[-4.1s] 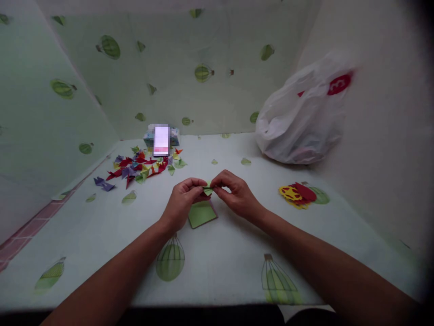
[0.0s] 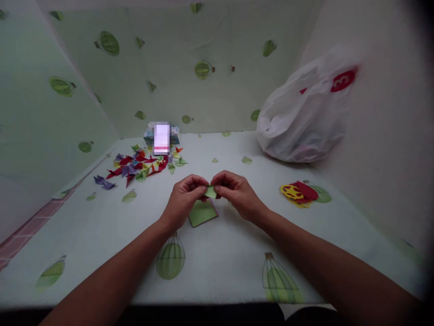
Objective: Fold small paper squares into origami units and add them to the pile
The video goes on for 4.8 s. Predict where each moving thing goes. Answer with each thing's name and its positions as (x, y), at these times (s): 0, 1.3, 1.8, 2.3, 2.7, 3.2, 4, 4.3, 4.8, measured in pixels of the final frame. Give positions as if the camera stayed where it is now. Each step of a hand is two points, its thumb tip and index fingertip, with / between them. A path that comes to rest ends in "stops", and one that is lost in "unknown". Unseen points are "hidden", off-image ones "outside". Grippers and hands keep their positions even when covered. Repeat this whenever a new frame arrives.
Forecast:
right hand: (214, 189)/(213, 186) (216, 180)/(215, 184) (212, 184)/(215, 189) (213, 184)/(215, 188) (213, 184)/(215, 189) (216, 185)/(215, 190) (214, 182)/(216, 190) (212, 186)/(215, 191) (213, 186)/(216, 193)

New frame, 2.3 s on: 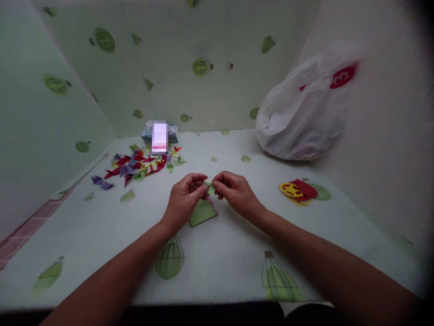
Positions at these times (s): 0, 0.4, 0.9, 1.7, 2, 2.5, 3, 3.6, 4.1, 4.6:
left hand: (211, 185)/(207, 179) (211, 185)/(207, 182) (211, 184)/(208, 185) (208, 182)/(206, 185) (208, 183)/(206, 187) (210, 185)/(206, 188) (210, 184)/(207, 190) (210, 184)/(211, 188) (210, 186)/(211, 191) (210, 185)/(210, 193)

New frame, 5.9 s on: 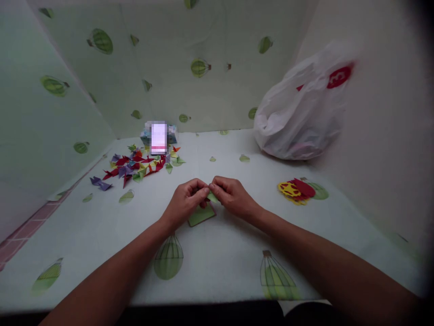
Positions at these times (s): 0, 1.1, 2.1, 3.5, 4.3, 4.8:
small green folded origami paper: (212, 196) (206, 189) (205, 181) (206, 185) stops
left hand: (211, 189)/(210, 193) (205, 182)/(201, 188) (207, 184)/(203, 184) (208, 188)/(201, 191) (207, 186)/(196, 179) (205, 183)/(202, 184)
right hand: (209, 186)/(220, 196) (211, 191)/(207, 187) (208, 186)/(211, 186) (208, 184)/(215, 190) stops

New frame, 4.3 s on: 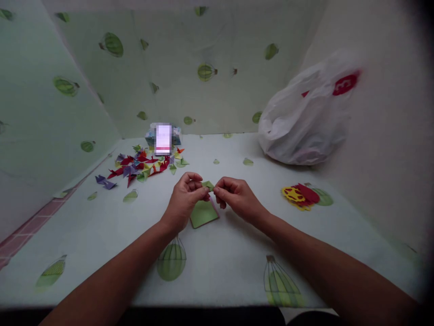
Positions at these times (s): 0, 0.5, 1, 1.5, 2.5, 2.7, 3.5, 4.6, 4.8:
left hand: (212, 188)/(201, 181) (210, 185)/(206, 186) (214, 187)/(210, 191) (213, 187)/(210, 194) (216, 189)/(213, 197) (215, 189)/(211, 198) (210, 189)/(209, 188) stops
right hand: (212, 190)/(218, 197) (215, 187)/(218, 195) (213, 189)/(219, 198) (212, 188)/(216, 195) (214, 185)/(220, 195) (218, 179)/(221, 192) (219, 190)/(219, 191) stops

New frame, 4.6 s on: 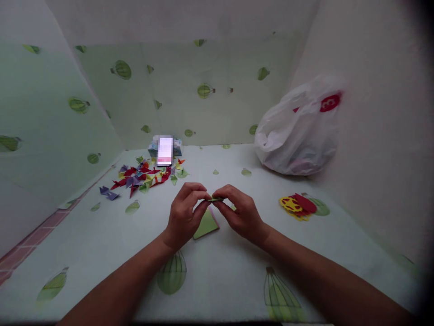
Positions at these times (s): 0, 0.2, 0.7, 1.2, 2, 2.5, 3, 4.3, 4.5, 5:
left hand: (208, 199)/(210, 199) (208, 201)/(211, 201) (209, 204)/(213, 208) (212, 199)/(209, 206) (216, 200)/(211, 212) (210, 195)/(206, 196) (209, 197)/(206, 194) (213, 199)/(211, 203) stops
right hand: (217, 201)/(213, 202) (218, 200)/(214, 203) (222, 201)/(214, 200) (214, 199)/(216, 205) (214, 197)/(221, 208) (212, 198)/(217, 204) stops

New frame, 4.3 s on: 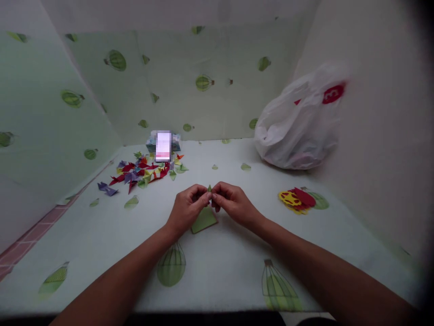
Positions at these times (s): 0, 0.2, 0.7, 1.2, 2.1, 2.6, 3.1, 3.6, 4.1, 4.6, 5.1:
right hand: (210, 195)/(215, 201) (210, 196)/(214, 200) (208, 200)/(214, 200) (210, 198)/(215, 201) (212, 196)/(213, 198) (213, 194)/(214, 194) (216, 193)/(215, 192) (216, 194)/(214, 199) stops

